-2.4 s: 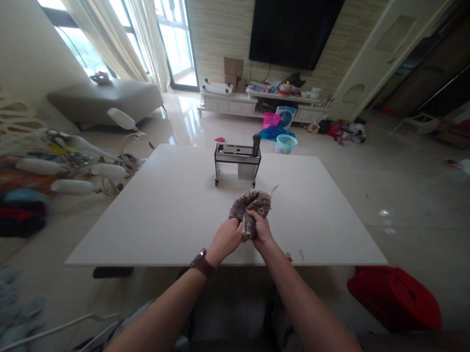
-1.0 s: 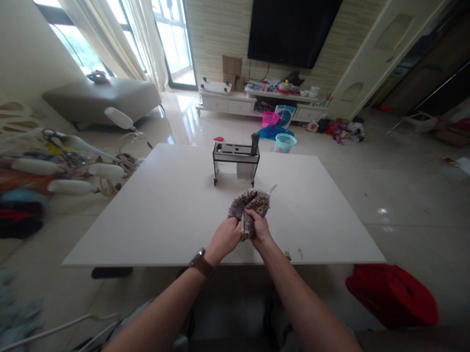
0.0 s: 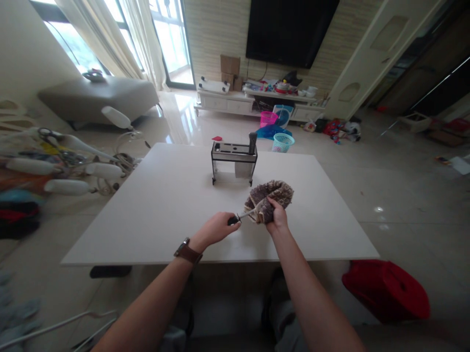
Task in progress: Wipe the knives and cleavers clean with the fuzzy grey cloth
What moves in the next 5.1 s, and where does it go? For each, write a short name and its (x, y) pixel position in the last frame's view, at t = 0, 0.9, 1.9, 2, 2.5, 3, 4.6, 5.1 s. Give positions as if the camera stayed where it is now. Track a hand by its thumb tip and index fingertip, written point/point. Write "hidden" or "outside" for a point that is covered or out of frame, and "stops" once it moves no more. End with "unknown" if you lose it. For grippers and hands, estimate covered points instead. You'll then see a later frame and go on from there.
fuzzy grey patterned cloth: (249, 203) (252, 201) (251, 201) (248, 201) (253, 200) (279, 196) (290, 196) (266, 197)
honing steel with black handle: (251, 213) (254, 201) (254, 200) (254, 199) (256, 200) (250, 210) (244, 212) (220, 173)
left hand: (241, 223)/(235, 228) (239, 218)/(242, 222) (238, 211)/(240, 220) (238, 211)/(241, 219) (242, 213)/(243, 219) (238, 220)/(238, 218) (228, 211)/(224, 225) (225, 197)/(223, 208)

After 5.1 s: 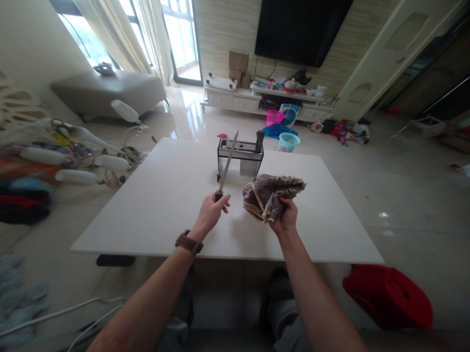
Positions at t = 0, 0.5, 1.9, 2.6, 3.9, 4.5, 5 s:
fuzzy grey patterned cloth: (271, 196) (249, 205) (243, 214) (236, 216) (223, 198) (230, 198) (206, 185)
honing steel with black handle: (226, 170) (224, 167) (258, 181) (291, 180) (224, 189) (224, 190) (219, 201)
left hand: (230, 194)/(228, 204) (235, 195)/(230, 197) (240, 209)/(240, 207) (232, 204)/(230, 203) (217, 192)/(216, 186) (230, 190)/(227, 187) (200, 178)/(198, 178)
right hand: (279, 195)/(277, 194) (260, 203)/(258, 201) (238, 204)/(240, 198) (269, 194)/(273, 187) (235, 212)/(233, 203) (233, 213)/(230, 207) (231, 216)/(233, 217)

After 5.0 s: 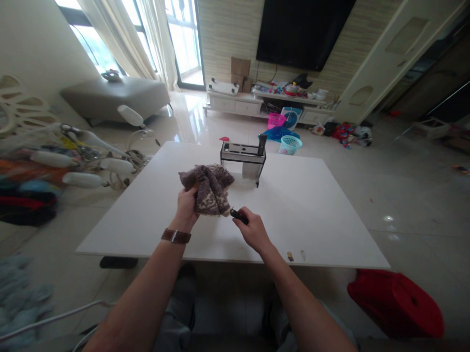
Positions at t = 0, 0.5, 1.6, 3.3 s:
fuzzy grey patterned cloth: (209, 188) (222, 199) (200, 184) (233, 205)
honing steel with black handle: (222, 203) (219, 193) (210, 198) (229, 193)
left hand: (203, 180)/(201, 181) (208, 187)/(213, 189) (193, 176)/(202, 172) (232, 198)/(231, 193)

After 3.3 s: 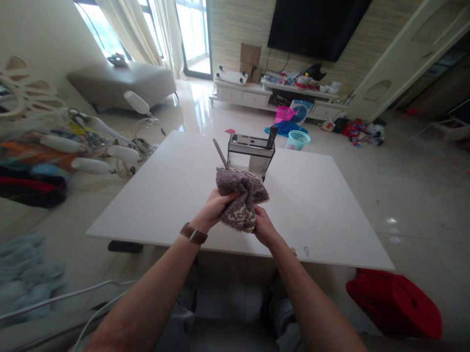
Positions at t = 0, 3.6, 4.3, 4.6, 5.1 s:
fuzzy grey patterned cloth: (241, 198) (241, 217) (238, 217) stops
honing steel with black handle: (236, 186) (185, 226) stops
left hand: (241, 190)/(239, 186) (225, 216)/(218, 207) (223, 215)/(219, 209) (226, 209)/(227, 204) (225, 204)/(228, 201)

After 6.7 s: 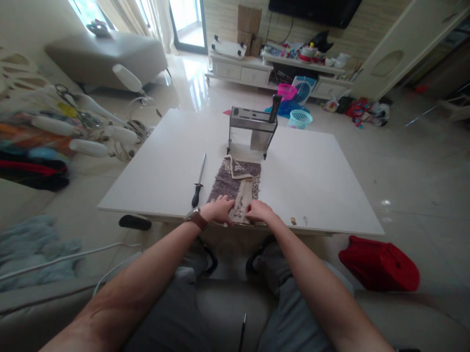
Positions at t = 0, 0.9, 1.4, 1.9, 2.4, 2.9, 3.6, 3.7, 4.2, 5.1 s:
fuzzy grey patterned cloth: (236, 186) (235, 193) (234, 194) (234, 194) (235, 193) (237, 192) (243, 191) (243, 191) (244, 197) (244, 186)
left hand: (231, 222)/(233, 206) (228, 219)/(237, 212) (232, 221)/(239, 217) (230, 224)/(238, 217) (235, 218)/(238, 218) (245, 218)/(254, 217) (255, 220)/(262, 218) (247, 209)/(254, 208) (232, 203)/(230, 190) (234, 177)/(235, 166)
right hand: (248, 214)/(248, 215) (251, 185)/(251, 184) (247, 181)/(249, 177) (255, 178)/(258, 173) (244, 179)/(242, 177) (247, 178)/(246, 174) (254, 185)/(257, 175) (254, 187)/(258, 176) (254, 193)/(263, 188) (258, 178)/(259, 172)

